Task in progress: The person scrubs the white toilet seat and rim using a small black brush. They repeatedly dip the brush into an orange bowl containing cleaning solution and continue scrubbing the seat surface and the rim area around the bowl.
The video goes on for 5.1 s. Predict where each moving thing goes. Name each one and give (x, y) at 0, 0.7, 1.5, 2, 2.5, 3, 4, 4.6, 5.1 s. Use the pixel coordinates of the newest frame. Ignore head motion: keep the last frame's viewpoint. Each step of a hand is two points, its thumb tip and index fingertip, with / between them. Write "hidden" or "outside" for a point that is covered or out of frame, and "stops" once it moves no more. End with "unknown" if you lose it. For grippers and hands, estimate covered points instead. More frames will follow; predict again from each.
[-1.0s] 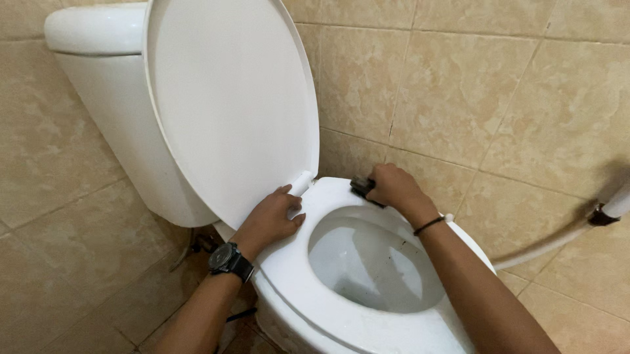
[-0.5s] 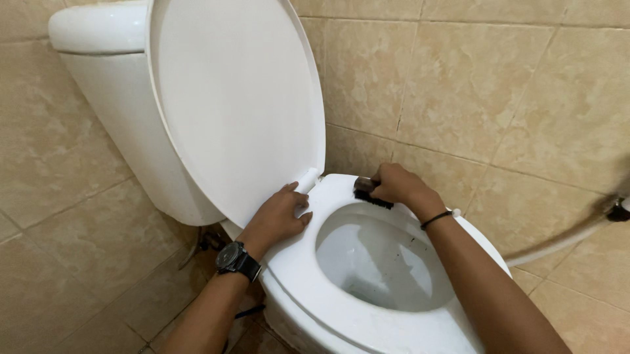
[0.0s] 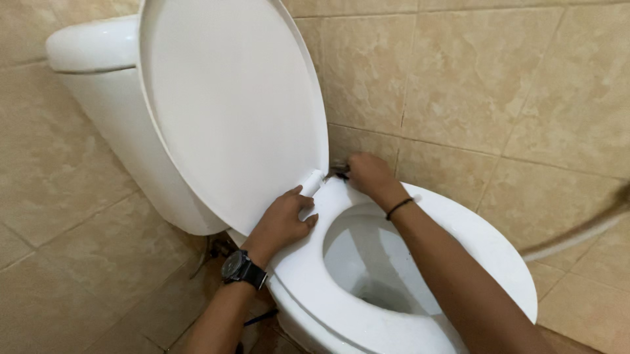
small black scrub brush: (342, 170) (337, 176) (338, 182) (347, 176) (356, 182) (334, 199) (341, 188) (337, 195) (327, 206)
left hand: (313, 218)/(310, 205) (314, 215)/(312, 193) (314, 213)/(313, 195) (315, 213)/(314, 197) (312, 214)/(314, 198) (297, 213)/(313, 195) (292, 211)/(308, 189) (291, 208)/(307, 187) (290, 206)/(307, 187)
right hand: (349, 176)/(351, 171) (345, 184)/(345, 176) (349, 189)/(343, 178) (356, 185)/(353, 175) (364, 186)/(360, 178) (344, 204)/(334, 188) (351, 198)/(343, 183) (346, 204)/(339, 190) (339, 213)/(328, 197)

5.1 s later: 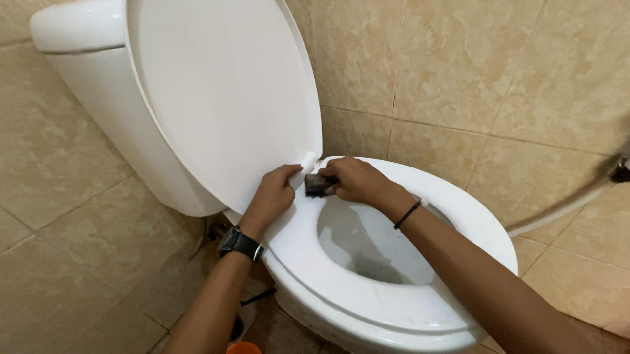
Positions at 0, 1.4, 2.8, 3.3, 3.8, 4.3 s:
small black scrub brush: (319, 185) (303, 225) (295, 208) (303, 213) (301, 209) (335, 170)
left hand: (283, 187)/(299, 167) (304, 163)/(300, 175) (300, 154)/(293, 185) (301, 156)/(292, 187) stops
right hand: (331, 192)/(320, 177) (311, 239)/(311, 222) (317, 198)/(292, 197) (329, 201)/(301, 200) (322, 204)/(300, 200) (348, 174)/(340, 166)

